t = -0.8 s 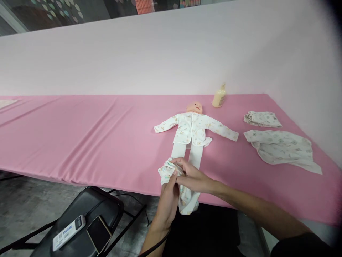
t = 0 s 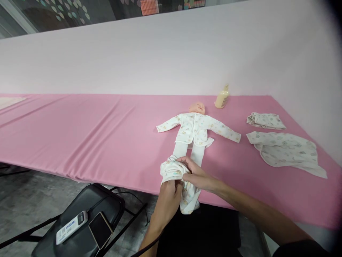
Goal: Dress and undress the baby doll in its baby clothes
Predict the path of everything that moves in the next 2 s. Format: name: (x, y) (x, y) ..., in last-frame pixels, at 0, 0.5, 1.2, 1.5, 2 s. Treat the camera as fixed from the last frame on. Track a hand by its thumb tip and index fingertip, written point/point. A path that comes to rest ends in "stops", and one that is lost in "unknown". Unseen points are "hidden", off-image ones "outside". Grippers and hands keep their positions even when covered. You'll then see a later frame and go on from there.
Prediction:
white patterned baby pants: (182, 183) (181, 181) (182, 175) (183, 176) (186, 178)
left hand: (181, 180)/(185, 176) (180, 177)/(182, 175) (178, 176)/(170, 170) (175, 173)/(166, 169) (181, 185)/(171, 173)
right hand: (183, 177)/(176, 162) (181, 178)/(174, 161) (185, 168)/(181, 155) (186, 165)/(187, 153) (182, 167)/(187, 165)

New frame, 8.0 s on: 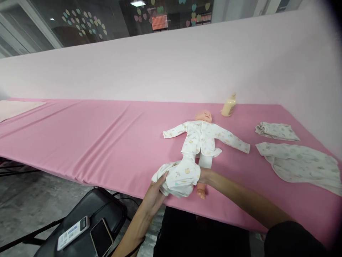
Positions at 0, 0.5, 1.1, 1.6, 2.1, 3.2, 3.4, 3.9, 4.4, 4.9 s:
white patterned baby pants: (178, 178) (182, 178) (185, 180) (189, 188) (185, 188) (197, 186) (198, 186) (197, 185) (198, 184) (200, 181)
left hand: (169, 173)/(172, 164) (187, 182)/(186, 168) (187, 176)/(189, 179) (196, 188)/(195, 182) (191, 190)/(187, 178) (212, 182)/(204, 169) (212, 184)/(202, 170) (212, 183)/(204, 168) (213, 186)/(210, 174) (212, 186)/(215, 182)
right hand: (174, 164)/(175, 170) (196, 176)/(193, 183) (213, 182)/(208, 175) (208, 175)/(203, 172) (210, 172)/(208, 180) (207, 172)/(215, 166) (210, 176)/(214, 172) (211, 202)/(208, 192) (210, 196)/(207, 195) (212, 184)/(206, 178)

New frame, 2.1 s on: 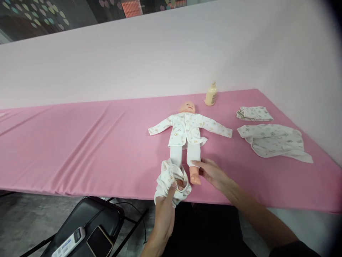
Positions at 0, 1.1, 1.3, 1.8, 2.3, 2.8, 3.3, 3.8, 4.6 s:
white patterned baby pants: (172, 181) (182, 177) (183, 177) (182, 176) (183, 176) (184, 172) (185, 170) (188, 162) (188, 164)
left hand: (176, 182)/(173, 172) (195, 171)/(188, 160) (195, 173)/(186, 161) (195, 172)/(188, 159) (196, 174)/(194, 163) (196, 174)/(198, 171) (199, 178)/(196, 174) (196, 179)/(192, 171) (170, 167)/(170, 158)
right hand: (193, 162)/(192, 170) (192, 162)/(200, 155) (194, 165)/(199, 161) (195, 190)/(193, 181) (194, 185)/(191, 184) (196, 172)/(191, 168) (199, 178)/(197, 171) (201, 151)/(200, 152) (201, 154)/(199, 154)

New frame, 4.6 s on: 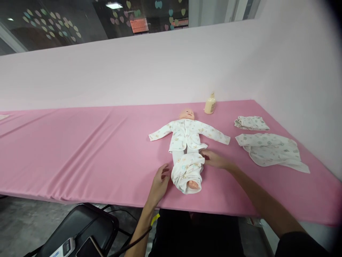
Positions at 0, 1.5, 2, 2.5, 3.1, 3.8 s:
left hand: (170, 173)/(169, 165) (171, 152)/(169, 155) (179, 154)/(175, 151) (177, 154)/(178, 150) (164, 140)/(165, 142) unknown
right hand: (200, 161)/(199, 161) (199, 150)/(201, 153) (192, 159)/(193, 151) (193, 160)/(196, 149) (181, 152)/(181, 152) (178, 151)/(183, 153)

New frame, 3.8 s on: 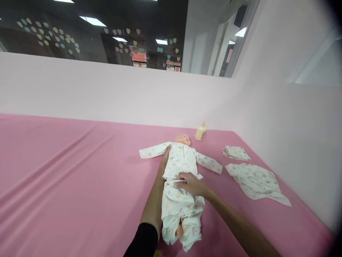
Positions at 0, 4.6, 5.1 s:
white patterned baby pants: (182, 211) (183, 203) (180, 202)
right hand: (176, 182)/(181, 185) (165, 153)/(170, 155) (185, 165)/(185, 168)

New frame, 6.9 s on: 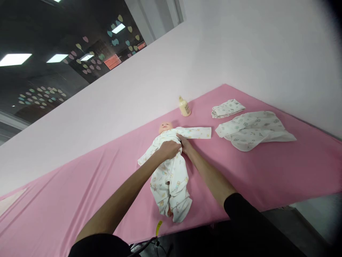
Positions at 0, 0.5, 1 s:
left hand: (179, 149)/(177, 151) (176, 143)/(177, 142) (162, 190)/(157, 183)

